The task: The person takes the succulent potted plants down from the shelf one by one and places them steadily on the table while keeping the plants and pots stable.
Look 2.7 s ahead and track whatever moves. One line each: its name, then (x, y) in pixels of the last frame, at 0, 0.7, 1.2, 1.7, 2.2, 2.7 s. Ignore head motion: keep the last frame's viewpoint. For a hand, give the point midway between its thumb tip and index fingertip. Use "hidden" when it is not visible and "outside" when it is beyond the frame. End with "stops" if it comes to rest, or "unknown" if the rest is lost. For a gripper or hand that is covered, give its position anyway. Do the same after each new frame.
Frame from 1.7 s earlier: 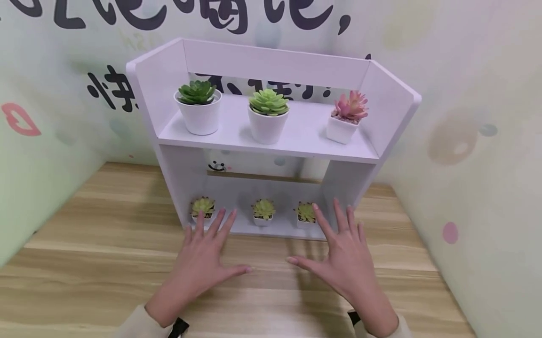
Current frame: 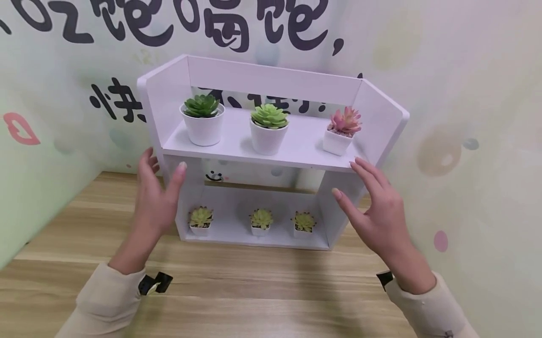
left hand: (166, 156) (165, 124) (169, 128) (169, 132) stops
right hand: (342, 178) (346, 172) (348, 162) (347, 135) (345, 109) (331, 126)

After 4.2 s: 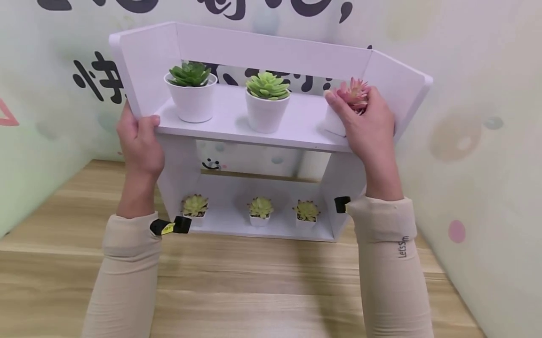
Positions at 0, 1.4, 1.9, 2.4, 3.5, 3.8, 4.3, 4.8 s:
pink succulent in square white pot: (346, 108) (345, 111) (348, 115) (349, 117) (368, 152) (359, 157) (331, 167) (320, 183)
right hand: (337, 99) (336, 102) (337, 108) (338, 107) (352, 145) (345, 153) (316, 164) (306, 180)

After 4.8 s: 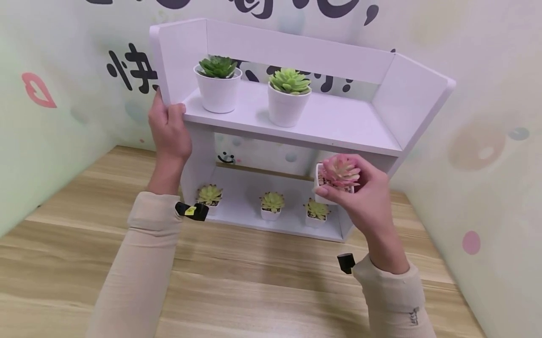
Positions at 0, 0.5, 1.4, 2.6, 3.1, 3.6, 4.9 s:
pink succulent in square white pot: (335, 179) (330, 184) (325, 188) (331, 201) (330, 209) (327, 213) (307, 230)
right hand: (322, 176) (317, 183) (315, 190) (323, 202) (322, 209) (317, 212) (301, 234)

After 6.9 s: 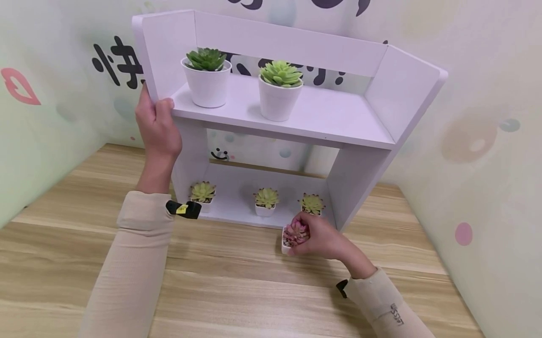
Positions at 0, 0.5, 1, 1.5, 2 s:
right hand: (290, 242) (290, 238) (292, 232) (297, 205) (310, 118)

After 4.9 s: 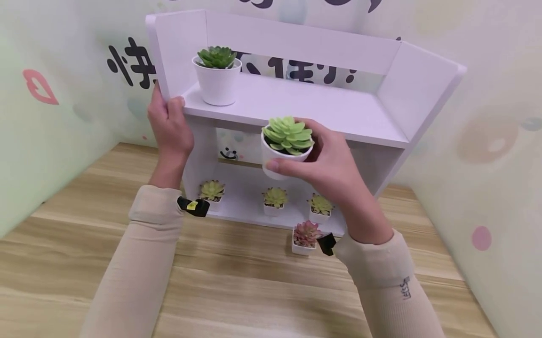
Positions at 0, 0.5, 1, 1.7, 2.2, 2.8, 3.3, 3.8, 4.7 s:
light green succulent in round white pot: (286, 147) (283, 166) (279, 184) (283, 189) (281, 190) (278, 192) (278, 192) (276, 194) (274, 200)
right hand: (275, 146) (274, 164) (269, 182) (273, 189) (272, 189) (269, 191) (268, 191) (267, 194) (265, 201)

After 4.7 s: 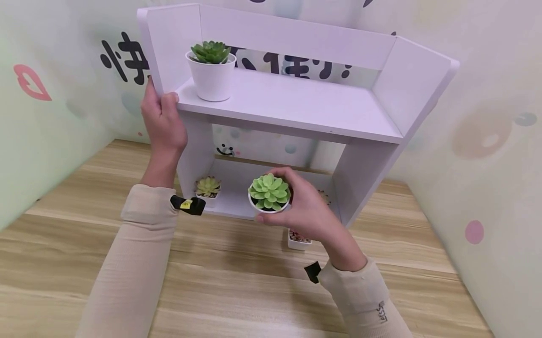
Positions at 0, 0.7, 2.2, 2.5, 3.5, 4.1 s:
light green succulent in round white pot: (269, 196) (264, 200) (262, 208) (260, 209) (258, 216) (255, 220)
right hand: (261, 197) (256, 200) (255, 208) (254, 210) (254, 215) (250, 223)

